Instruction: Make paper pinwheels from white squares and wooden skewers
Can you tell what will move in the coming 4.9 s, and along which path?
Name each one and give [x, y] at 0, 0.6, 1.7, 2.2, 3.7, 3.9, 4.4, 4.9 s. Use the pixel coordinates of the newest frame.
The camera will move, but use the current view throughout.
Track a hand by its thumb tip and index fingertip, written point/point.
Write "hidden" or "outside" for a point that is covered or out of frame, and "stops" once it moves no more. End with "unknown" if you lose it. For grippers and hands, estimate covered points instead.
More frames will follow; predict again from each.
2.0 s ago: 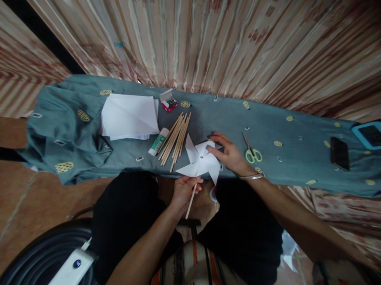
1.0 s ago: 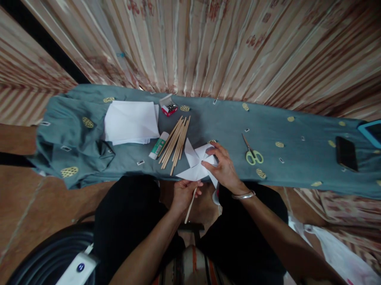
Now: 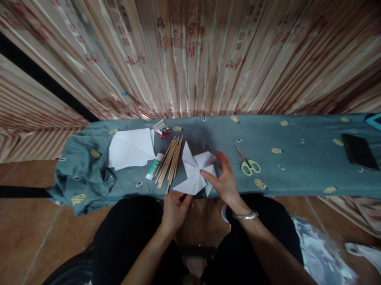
white paper pinwheel: [197, 171] [206, 162] [210, 155] [203, 165] [225, 164] [225, 163] [223, 162] [219, 159]
wooden skewer: hidden hidden hidden [207, 149] [210, 153] [214, 153] [216, 153] hidden
left hand: [191, 192]/[193, 205] [193, 182]/[198, 187] [202, 153]/[201, 151] [203, 158]/[204, 157] [203, 159]/[205, 160] [203, 161]/[205, 161] [204, 162]/[203, 164] [205, 163]/[204, 168]
right hand: [202, 171]/[216, 151] [212, 162]/[211, 158] [215, 159]/[217, 154] [205, 165]/[206, 160] [229, 158]/[225, 153] [229, 155]/[224, 154] [225, 155]/[222, 154] [223, 157]/[221, 158]

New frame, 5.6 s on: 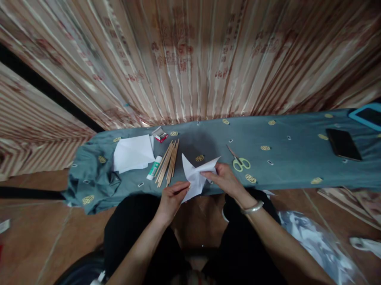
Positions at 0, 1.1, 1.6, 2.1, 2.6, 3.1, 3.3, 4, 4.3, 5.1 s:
white paper pinwheel: [196, 175] [191, 180] stops
left hand: [193, 188]/[193, 184] [194, 195]/[192, 194] [195, 195]/[193, 195] [196, 195]/[195, 195] [195, 195]/[195, 195] [196, 195]/[195, 195] [195, 195]/[195, 195] [195, 194]/[196, 196] [196, 194]/[196, 195] [195, 201]/[196, 202]
right hand: [201, 173]/[198, 171] [194, 179]/[196, 177] stops

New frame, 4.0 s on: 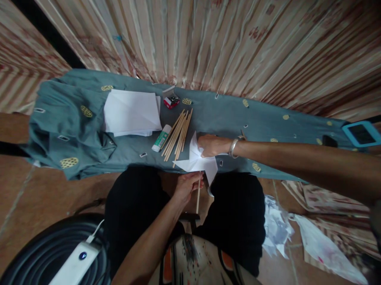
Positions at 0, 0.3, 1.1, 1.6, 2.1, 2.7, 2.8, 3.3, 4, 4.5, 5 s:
white paper pinwheel: [199, 159] [199, 159] [199, 157] [201, 156] [206, 144] [222, 93] [221, 91] [223, 89] [229, 108] [224, 87] [229, 84]
wooden skewer: [198, 192] [198, 193] [198, 192] [198, 194] [202, 187] [215, 141] [214, 138] [212, 135] [214, 143] [215, 131] [216, 129]
left hand: [206, 173]/[204, 174] [205, 173]/[203, 174] [205, 179]/[203, 180] [202, 179]/[203, 182] [207, 172]/[207, 173] [223, 126]/[217, 126] [221, 123]/[216, 124] [221, 129]/[213, 125] [219, 143]/[215, 137] [223, 128]/[215, 123] [222, 131]/[214, 127]
right hand: [204, 156]/[199, 151] [204, 156]/[200, 150] [204, 156]/[201, 152] [204, 157]/[207, 156] [218, 132]/[218, 139] [228, 126]/[217, 135] [220, 129]/[210, 138] [204, 143]/[201, 149] [256, 116]/[252, 113] [216, 144]/[212, 144] [211, 144]/[210, 151]

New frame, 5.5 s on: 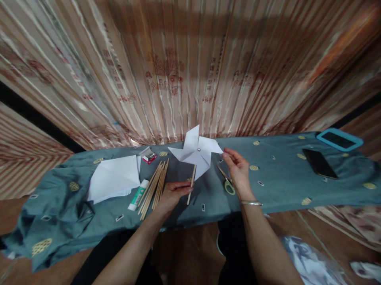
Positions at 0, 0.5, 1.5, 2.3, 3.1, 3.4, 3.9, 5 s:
right hand: [222, 154]/[223, 151] [208, 163]/[206, 159] [221, 157]/[220, 155] [203, 166]/[203, 170] [205, 165]/[204, 171] [221, 153]/[222, 150] [214, 159]/[216, 156] [198, 168]/[200, 169]

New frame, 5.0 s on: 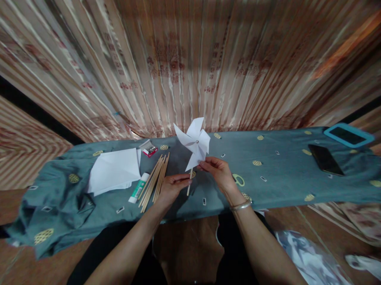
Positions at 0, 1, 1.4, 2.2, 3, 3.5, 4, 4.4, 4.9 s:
right hand: [200, 162]/[201, 163] [213, 153]/[213, 147] [211, 155]/[212, 149] [203, 159]/[203, 153] [223, 152]/[224, 152] [217, 154]/[218, 150] [206, 160]/[205, 163] [199, 164]/[198, 168] [192, 168]/[195, 176]

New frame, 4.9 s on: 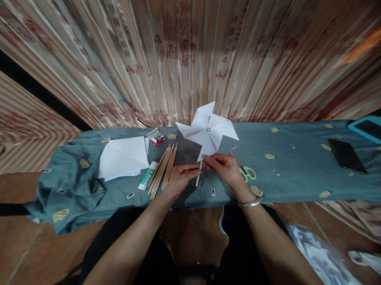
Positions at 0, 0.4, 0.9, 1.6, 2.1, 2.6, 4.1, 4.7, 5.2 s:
white paper pinwheel: [208, 129] [207, 133] [215, 141] [210, 135] [208, 134] [210, 133] [203, 125] [210, 114] [207, 116]
wooden skewer: [200, 168] [198, 173] [201, 179] [200, 171] [199, 169] [200, 173] [202, 163] [209, 155] [208, 155]
left hand: [204, 171]/[203, 166] [202, 174]/[200, 169] [206, 181]/[204, 177] [204, 177]/[201, 171] [202, 175]/[200, 170] [207, 175]/[203, 170] [206, 166]/[204, 160] stops
right hand: [204, 158]/[206, 167] [242, 147]/[240, 151] [238, 149]/[241, 144] [221, 156]/[222, 157] [219, 156]/[219, 160] [212, 156]/[213, 163] [200, 155]/[200, 159] [207, 145]/[208, 151] [206, 147]/[206, 152]

